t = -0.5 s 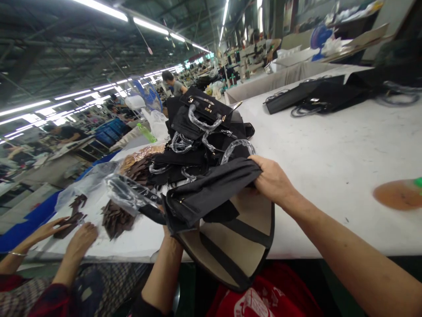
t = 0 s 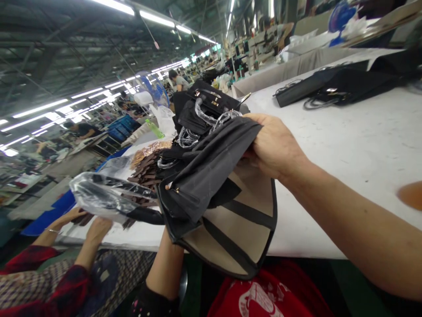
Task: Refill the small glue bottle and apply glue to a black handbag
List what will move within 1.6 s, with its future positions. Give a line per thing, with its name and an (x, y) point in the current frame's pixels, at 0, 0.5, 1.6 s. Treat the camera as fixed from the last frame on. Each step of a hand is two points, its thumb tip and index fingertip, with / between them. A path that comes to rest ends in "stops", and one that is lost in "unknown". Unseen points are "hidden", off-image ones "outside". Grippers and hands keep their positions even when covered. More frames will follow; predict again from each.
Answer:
black handbag with plastic-wrapped handles: (216, 195) (233, 183) (218, 192)
right hand: (233, 123)/(236, 131) (241, 136)/(243, 131) (256, 158)/(250, 151)

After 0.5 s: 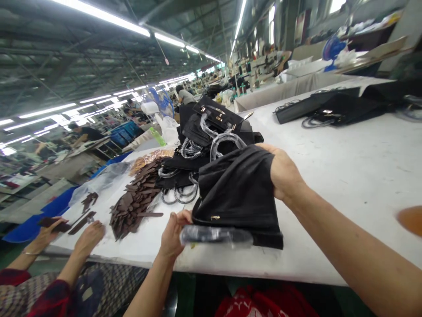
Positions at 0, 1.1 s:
black handbag with plastic-wrapped handles: (236, 198) (222, 209)
right hand: (246, 154)/(248, 149) (260, 177)/(254, 169)

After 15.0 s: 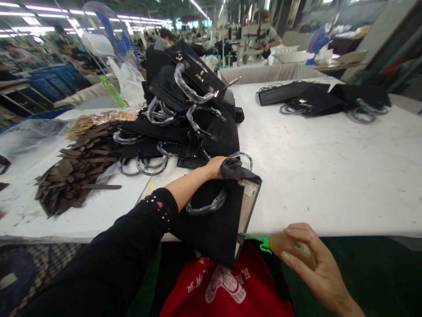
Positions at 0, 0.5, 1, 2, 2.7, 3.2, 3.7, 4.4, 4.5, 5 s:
black handbag with plastic-wrapped handles: (214, 216) (208, 204) (207, 202) (203, 198) (203, 200) (203, 200) (203, 202) (201, 206) (201, 207) (199, 210)
small amber glue bottle with green nozzle: (288, 247) (283, 238) (276, 211) (276, 209) (274, 214) (276, 216) (273, 226) (274, 220) (273, 227) (274, 227)
left hand: (235, 179)/(230, 172) (228, 172)/(228, 160) unknown
right hand: (285, 252)/(287, 239) (279, 241)/(281, 230) (272, 215)/(275, 203) (270, 211)/(275, 202) (272, 216)/(275, 206) (272, 219)/(275, 208) (271, 226)/(272, 215) (271, 226)/(272, 215) (270, 229)/(270, 218) (271, 230)/(272, 220)

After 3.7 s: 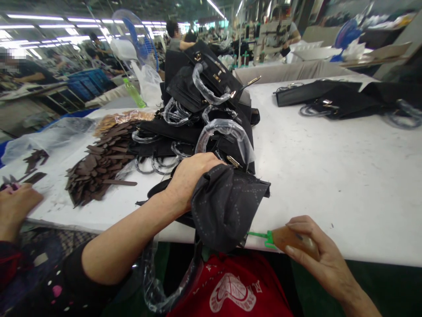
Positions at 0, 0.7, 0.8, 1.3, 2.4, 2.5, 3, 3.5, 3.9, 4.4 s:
black handbag with plastic-wrapped handles: (215, 208) (213, 211) (213, 213) (211, 216) (210, 221) (210, 223) (208, 224) (206, 233) (204, 242) (199, 249)
small amber glue bottle with green nozzle: (291, 241) (291, 234) (290, 242) (291, 242) (289, 247) (294, 243) (294, 242) (290, 253) (295, 250) (290, 252)
left hand: (217, 174)/(224, 176) (214, 175)/(223, 179) (213, 174)/(223, 179) (212, 175)/(221, 180) (212, 177)/(222, 180) (211, 178)/(221, 179) (211, 179)/(221, 181) (207, 184)/(219, 184) (205, 187)/(217, 188) (201, 195)/(215, 192)
right hand: (288, 240)/(289, 228) (288, 240)/(290, 228) (286, 243)/(287, 231) (288, 246)/(289, 234) (286, 246)/(289, 234) (288, 246)/(292, 233) (290, 244)/(293, 232) (288, 256)/(290, 241) stops

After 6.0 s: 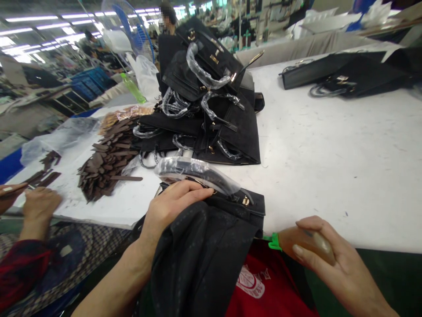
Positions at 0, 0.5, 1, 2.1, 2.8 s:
right hand: (297, 240)/(301, 228) (298, 243)/(303, 232) (299, 243)/(303, 231) (296, 252)/(298, 237) (296, 244)/(299, 230)

